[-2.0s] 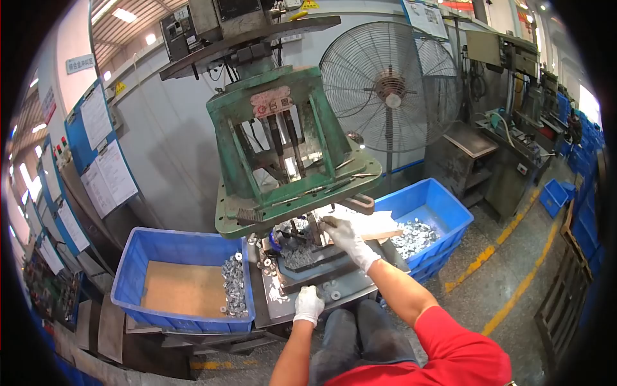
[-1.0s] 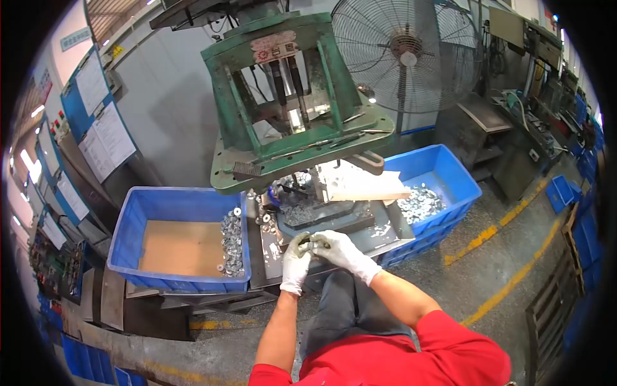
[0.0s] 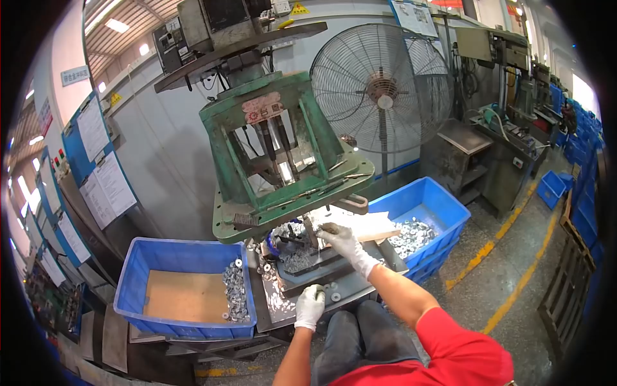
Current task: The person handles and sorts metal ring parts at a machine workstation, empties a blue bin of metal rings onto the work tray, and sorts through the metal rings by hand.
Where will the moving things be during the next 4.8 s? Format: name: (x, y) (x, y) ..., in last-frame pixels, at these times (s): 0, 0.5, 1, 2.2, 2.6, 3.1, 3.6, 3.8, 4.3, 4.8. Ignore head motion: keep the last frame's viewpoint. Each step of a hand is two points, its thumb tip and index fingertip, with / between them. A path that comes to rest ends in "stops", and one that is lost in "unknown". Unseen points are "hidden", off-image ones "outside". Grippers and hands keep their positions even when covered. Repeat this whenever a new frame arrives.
small metal ring: (334, 286) (334, 286) (332, 283) (315, 216) hidden hidden hidden hidden hidden hidden
small metal ring: (326, 288) (325, 285) (325, 289) (321, 287) (313, 286) (311, 284) (319, 230) hidden hidden hidden
small metal ring: (335, 297) (335, 297) (335, 297) (335, 297) (334, 297) (333, 297) (332, 296) (329, 296) (312, 284) (314, 284)
left hand: (321, 291)/(321, 289) (320, 290)/(321, 284) (324, 296)/(325, 291) (321, 291)/(319, 288) (314, 290)/(310, 285) (312, 285)/(309, 281) (339, 299)/(334, 294) (333, 297)/(330, 294) (314, 289)/(308, 279) (311, 289)/(309, 278)
right hand: (318, 235)/(318, 229) (319, 219)/(321, 217) (337, 287)/(335, 285) (318, 223)/(319, 217) (316, 288)/(313, 282) (318, 287)/(316, 281) (318, 230)/(318, 225) (312, 219)/(313, 215) (321, 283)/(317, 278) (318, 290)/(317, 285)

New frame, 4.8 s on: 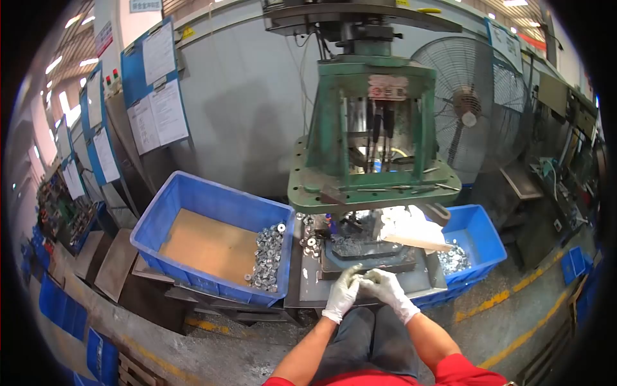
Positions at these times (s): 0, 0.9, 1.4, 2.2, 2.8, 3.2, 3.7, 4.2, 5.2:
small metal ring: (360, 275) (385, 276) (382, 278) (381, 280) (382, 278) (395, 232) hidden hidden hidden
pile of metal rings: (310, 239) (315, 250) (312, 259) (318, 293) (339, 292) (370, 290) stops
left hand: (358, 280)/(358, 268) (318, 212)/(319, 204) (315, 243)/(316, 239) (319, 279)/(319, 264) (337, 296)/(329, 285) (364, 296)/(361, 283) (312, 292)/(307, 287) (329, 295)/(330, 284) (336, 287)/(335, 284)
right hand: (364, 282)/(364, 277) (384, 279)/(385, 274) (381, 280)/(382, 275) (380, 282)/(383, 279) (383, 282)/(385, 277) (398, 234)/(397, 228) (383, 213)/(382, 209) (397, 284)/(393, 278) (397, 298)/(398, 293)

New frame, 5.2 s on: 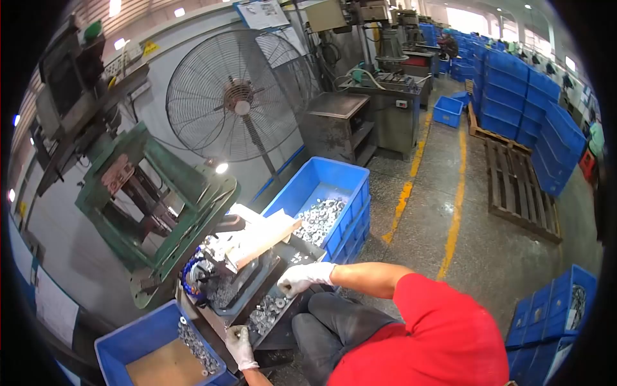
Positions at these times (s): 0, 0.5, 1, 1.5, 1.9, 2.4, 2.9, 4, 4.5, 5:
small metal ring: hidden hidden (244, 308) (238, 278) (221, 257) hidden hidden hidden hidden hidden
small metal ring: hidden hidden hidden hidden (249, 316) (242, 321) (248, 314) (217, 247) hidden hidden
small metal ring: hidden hidden hidden hidden hidden hidden hidden hidden (235, 323) (234, 268)
left hand: (245, 330)/(243, 328) (249, 327)/(243, 320) (248, 313)/(250, 310) (251, 320)/(248, 311) (250, 316)/(241, 309) (225, 318)/(237, 310) (247, 317)/(244, 317) (235, 325)/(239, 326) (239, 324)/(231, 317) (241, 325)/(244, 327)
right hand: (290, 297)/(288, 292) (286, 288)/(282, 285) (247, 308)/(243, 304) (240, 281)/(241, 281) (219, 261)/(219, 254) (238, 300)/(231, 294) (252, 311)/(252, 306) (217, 250)/(216, 243) (242, 323)/(232, 315) (232, 270)/(231, 266)

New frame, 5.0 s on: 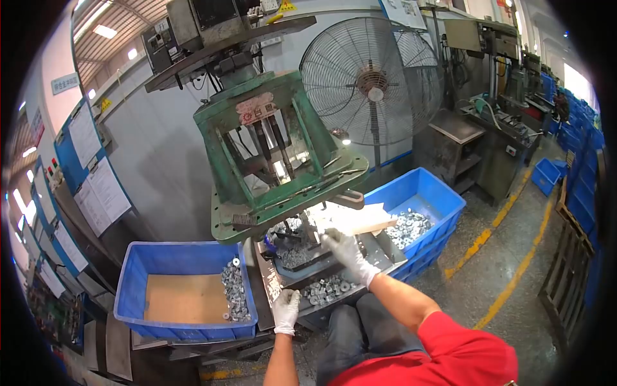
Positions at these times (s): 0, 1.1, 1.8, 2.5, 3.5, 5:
left hand: (297, 292)/(297, 295) (315, 301)/(302, 295) (310, 300)/(309, 295) (308, 299)/(310, 293) (312, 288)/(309, 284) (308, 304)/(298, 294)
right hand: (322, 239)/(322, 236) (350, 281)/(351, 277) (355, 272)/(357, 268) (311, 221)/(310, 216) (313, 286)/(311, 282) (330, 242)/(328, 239)

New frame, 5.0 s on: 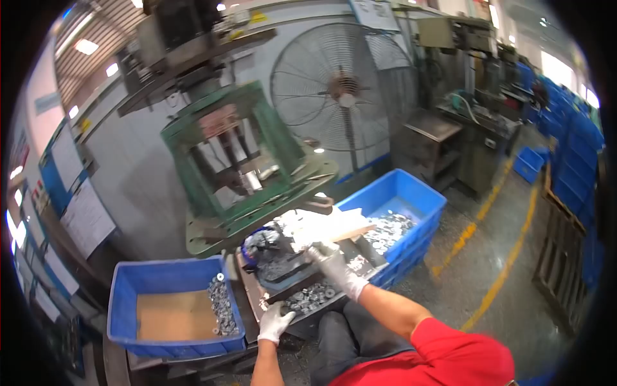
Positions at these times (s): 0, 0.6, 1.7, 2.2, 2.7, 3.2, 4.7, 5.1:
small metal ring: hidden hidden hidden (294, 305) (280, 300) (296, 247) hidden hidden
small metal ring: hidden hidden hidden hidden hidden hidden (299, 280) (307, 242)
left hand: (293, 313)/(283, 303) (290, 303)/(289, 302) (298, 311)/(295, 307) (292, 306)/(292, 305) (281, 302)/(283, 302) (288, 302)/(284, 297) (290, 302)/(287, 293) (297, 304)/(293, 303)
right hand: (308, 250)/(306, 247) (287, 223)/(288, 221) (301, 232)/(301, 227) (287, 227)/(286, 224) (288, 304)/(282, 295) (296, 248)/(293, 248) (300, 283)/(299, 277) (308, 243)/(308, 238)

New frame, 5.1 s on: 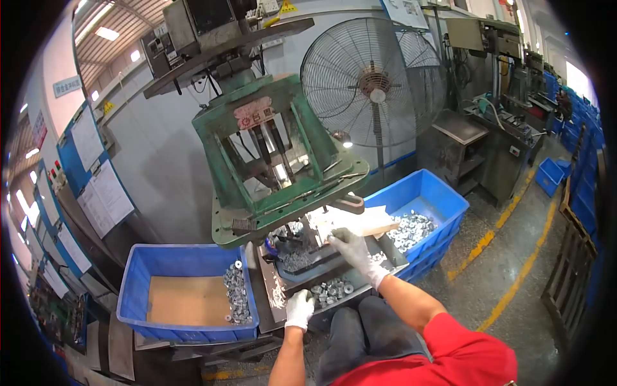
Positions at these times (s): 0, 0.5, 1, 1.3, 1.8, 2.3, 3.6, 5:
small metal ring: (330, 238) (312, 219) hidden hidden hidden hidden hidden hidden
small metal ring: hidden (311, 297) (307, 293) (312, 293) (316, 229) hidden hidden hidden
left hand: (313, 299)/(309, 297) (307, 296)/(307, 292) (303, 292)/(303, 291) (307, 292)/(309, 291) (317, 298)/(313, 291) (316, 301)/(314, 289) (320, 300)/(317, 290) (306, 286)/(311, 289)
right hand: (331, 239)/(332, 234) (313, 221)/(310, 216) (310, 301)/(309, 292) (313, 295)/(315, 291) (315, 230)/(316, 225) (309, 218)/(309, 216) (324, 293)/(323, 287) (311, 220)/(313, 218)

